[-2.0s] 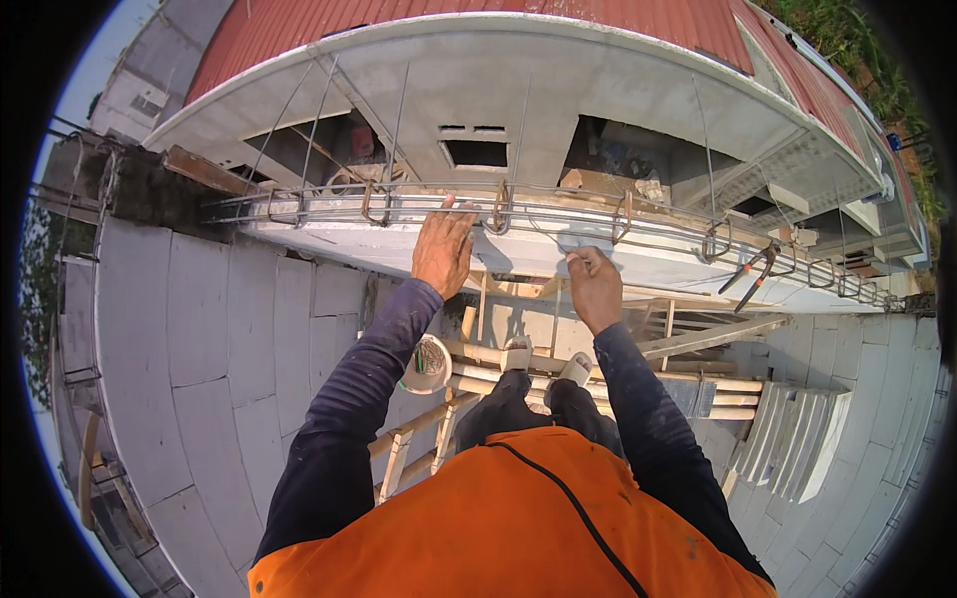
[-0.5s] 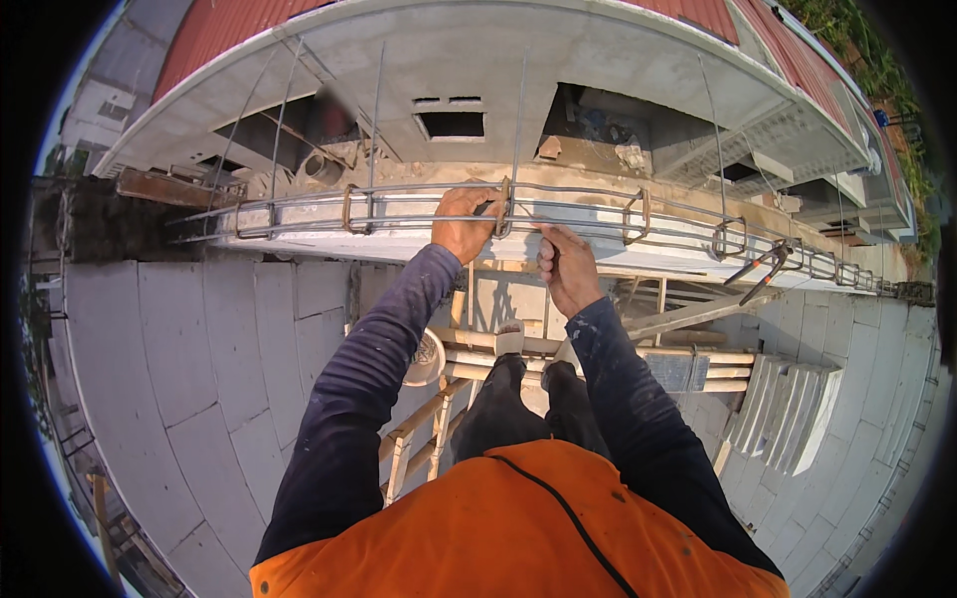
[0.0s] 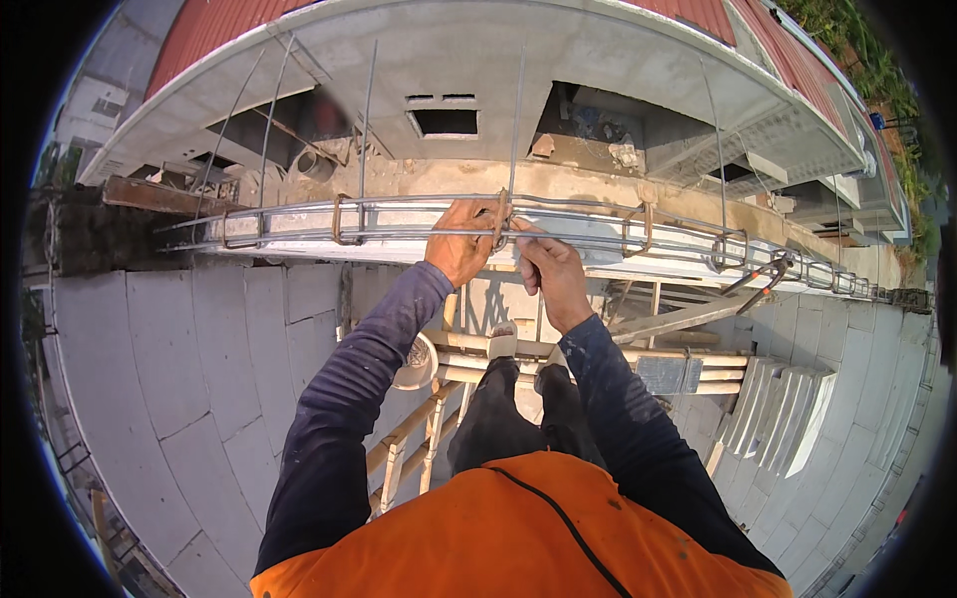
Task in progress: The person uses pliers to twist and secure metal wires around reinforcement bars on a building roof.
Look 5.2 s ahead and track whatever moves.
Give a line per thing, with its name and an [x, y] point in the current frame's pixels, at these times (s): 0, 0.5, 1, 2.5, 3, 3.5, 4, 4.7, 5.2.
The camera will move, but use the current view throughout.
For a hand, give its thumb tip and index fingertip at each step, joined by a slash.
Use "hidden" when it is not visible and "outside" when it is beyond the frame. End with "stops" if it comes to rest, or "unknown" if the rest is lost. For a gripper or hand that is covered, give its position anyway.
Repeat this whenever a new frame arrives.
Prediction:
thin tie wire: [510, 229] [521, 213] hidden [513, 217] [497, 208] [512, 194] stops
left hand: [492, 231]/[506, 211] [496, 224]/[504, 208] [521, 216]/[514, 206] [506, 210]/[504, 195] [496, 204]/[490, 194] [505, 208]/[496, 196] stops
right hand: [524, 239]/[514, 246] [531, 210]/[532, 205] [533, 215]/[537, 215] [518, 223]/[527, 212] [646, 249]/[643, 236] [543, 185]/[526, 195] [511, 190]/[513, 197] [529, 209]/[522, 186] [517, 207]/[523, 200]

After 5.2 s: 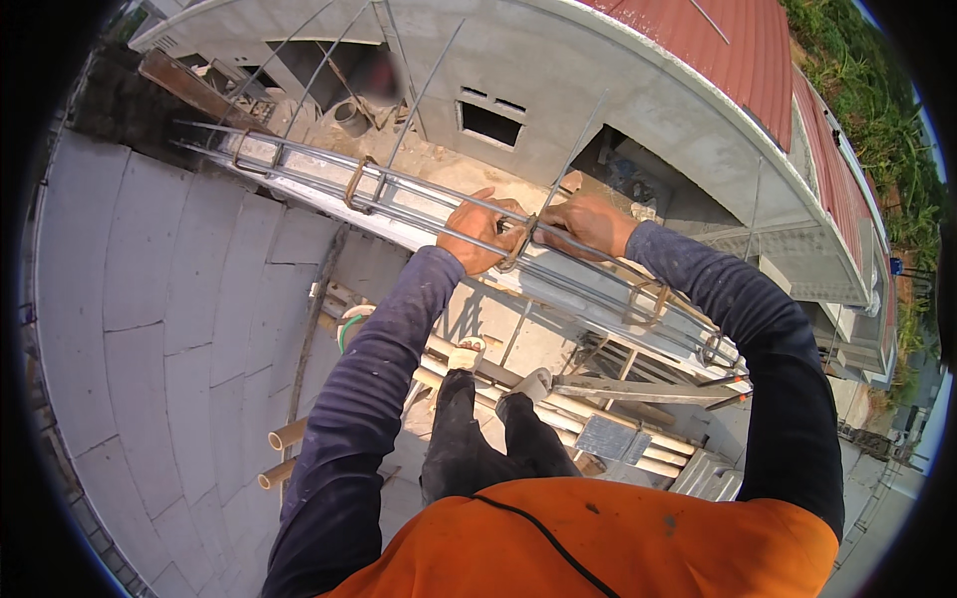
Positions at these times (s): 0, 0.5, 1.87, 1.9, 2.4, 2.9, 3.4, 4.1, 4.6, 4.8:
pliers with orange-banded handles: hidden hidden [670, 476] [666, 471] [650, 251] [609, 231] [601, 234] stops
thin tie wire: [534, 223] [501, 223] [540, 220] [539, 218] [553, 225] [554, 224] [554, 225] [567, 227] [551, 224] [546, 229]
left hand: [521, 231]/[519, 220] [504, 225]/[494, 227] [528, 230]/[530, 215] [529, 232]/[531, 216] [533, 231]/[526, 216] [532, 234]/[507, 232] [531, 233]/[512, 228] [564, 201]/[550, 202] [521, 219]/[519, 195] [510, 306]/[514, 265]
right hand: [539, 235]/[547, 230] [726, 199]/[716, 184] [705, 450]/[690, 412] [699, 457]/[686, 413] [675, 267]/[661, 233] [624, 249]/[625, 235] [626, 248]/[629, 237] [631, 260]/[642, 259] [643, 273]/[651, 245] [650, 267]/[637, 211]

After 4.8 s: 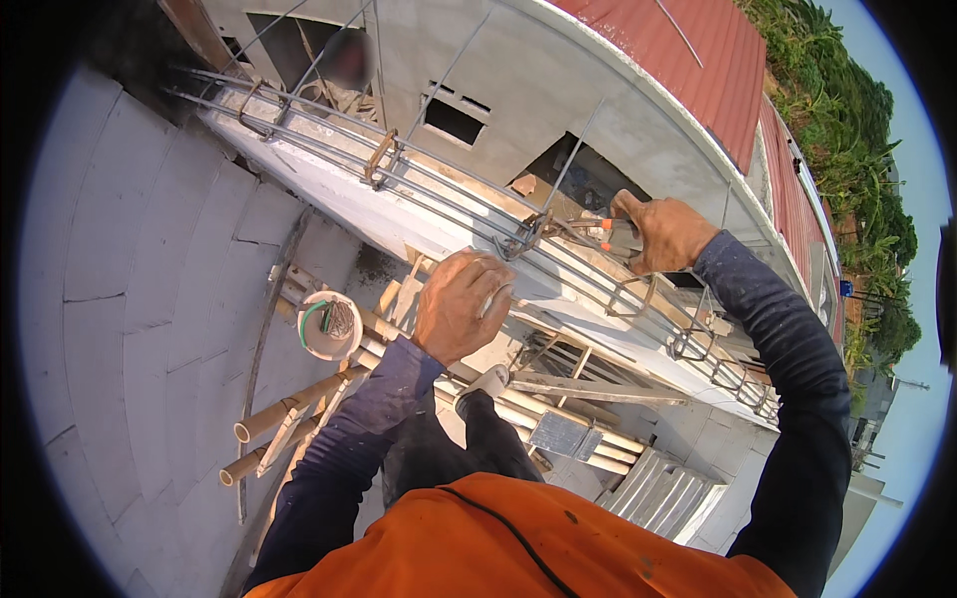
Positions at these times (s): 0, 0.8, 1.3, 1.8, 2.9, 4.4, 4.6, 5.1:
pliers with orange-banded handles: [606, 235] [630, 239] [650, 222] [644, 223] [654, 231] [664, 237] [632, 226] [724, 321]
left hand: [511, 294]/[518, 254] [629, 257]/[623, 182] [624, 245]/[622, 198] [624, 236]/[620, 199] [636, 250]/[632, 205] [656, 250]/[665, 219] [569, 153]/[561, 134] [521, 319]/[543, 301]
right hand: [639, 265]/[628, 214] [640, 206]/[649, 240] [662, 221]/[646, 194] [649, 233]/[648, 229] [650, 231]/[655, 233] [669, 240]/[672, 226] [675, 239]/[683, 226] [694, 346]/[703, 336]

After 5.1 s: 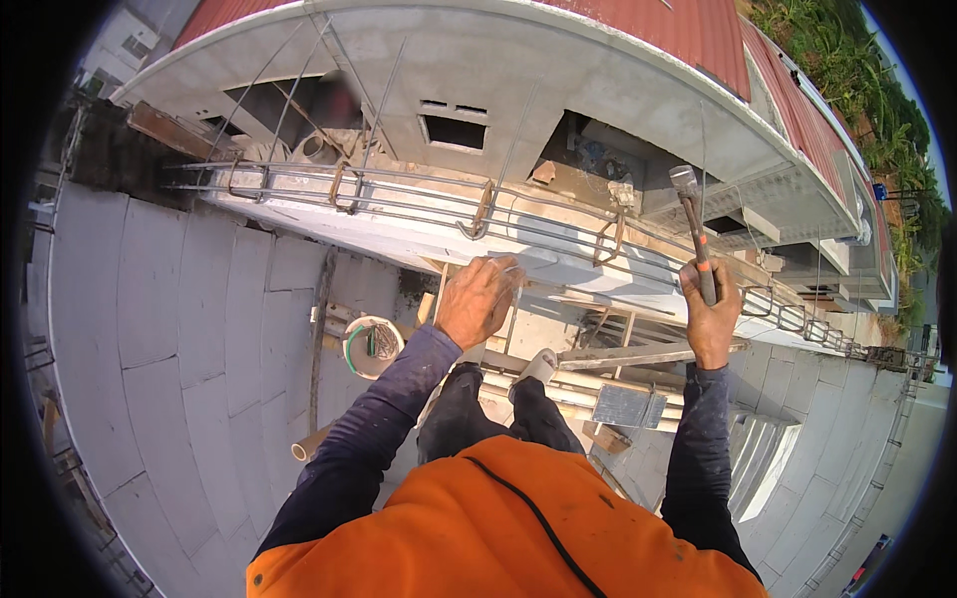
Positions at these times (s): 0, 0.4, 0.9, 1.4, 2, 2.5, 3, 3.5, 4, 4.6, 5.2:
pliers with orange-banded handles: [698, 236] [719, 405] [837, 403] [807, 326] [797, 336] stops
hooked steel rod: hidden hidden hidden hidden hidden hidden [647, 404] [668, 407] [663, 398] [710, 482] [723, 314]
left hand: [503, 291]/[516, 268] [514, 249]/[500, 222] [508, 328]/[512, 303] [537, 416]/[526, 392] [526, 382]/[519, 365] [534, 412]/[517, 385] [567, 428]/[553, 383] [569, 418]/[546, 382] [668, 403]/[659, 392] [699, 508]/[701, 487] [679, 450]/[707, 439]
right hand: [678, 272]/[690, 261] [683, 400]/[687, 387] [836, 387]/[828, 369] [809, 300]/[806, 305] [804, 341]/[814, 339] [648, 426]/[647, 427] [640, 400]/[644, 400] [664, 408]/[664, 407] [657, 413]/[653, 403] [719, 485]/[704, 472] [748, 346]/[717, 336]

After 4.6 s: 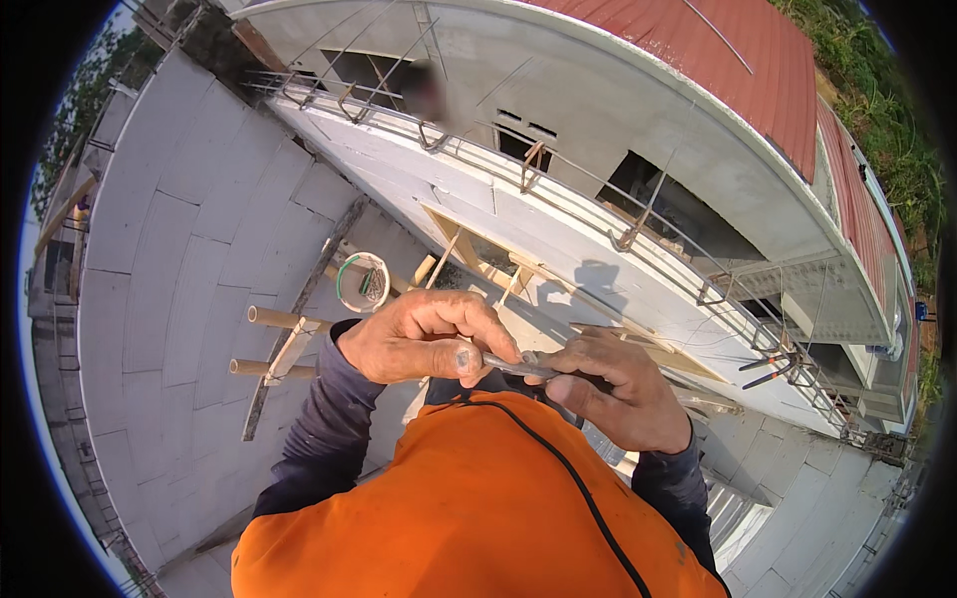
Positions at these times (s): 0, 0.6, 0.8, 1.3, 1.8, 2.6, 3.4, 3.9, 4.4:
hooked steel rod: [526, 369] [594, 193] [658, 137] [623, 114] [566, 132] [574, 143] [572, 140] [576, 127] [570, 109]
left hand: [476, 365]/[505, 359] [539, 369]/[573, 361] [525, 298]/[549, 274] [491, 204]/[498, 185] [523, 216]/[522, 190] [511, 189]/[516, 180] [520, 211]/[530, 199] [521, 210]/[533, 202] [533, 207]/[539, 199]
right hand: [548, 394]/[540, 376] [632, 244]/[593, 224] [655, 169]/[635, 161] [622, 120]/[617, 124] [565, 153]/[562, 154] [567, 160]/[566, 169] [566, 158]/[569, 155] [573, 140]/[583, 129] [478, 141]/[493, 150]

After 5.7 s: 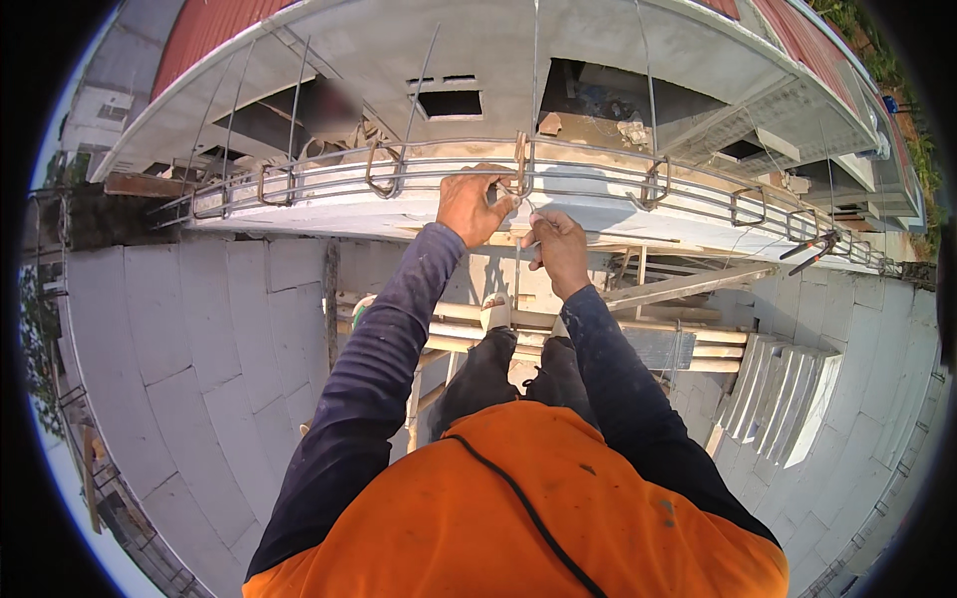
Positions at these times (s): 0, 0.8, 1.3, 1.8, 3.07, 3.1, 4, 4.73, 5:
hooked steel rod: [534, 112] [536, 109] [538, 107] [538, 108] [536, 108] [537, 108] [545, 106] [520, 104] [562, 108]
right hand: [537, 216]/[533, 219] [523, 226]/[516, 225] [519, 212]/[510, 210] [523, 212]/[524, 205] [532, 209]/[525, 205] [532, 209]/[528, 204] [533, 196]/[522, 211] [520, 204]/[527, 203] [529, 195]/[517, 209]

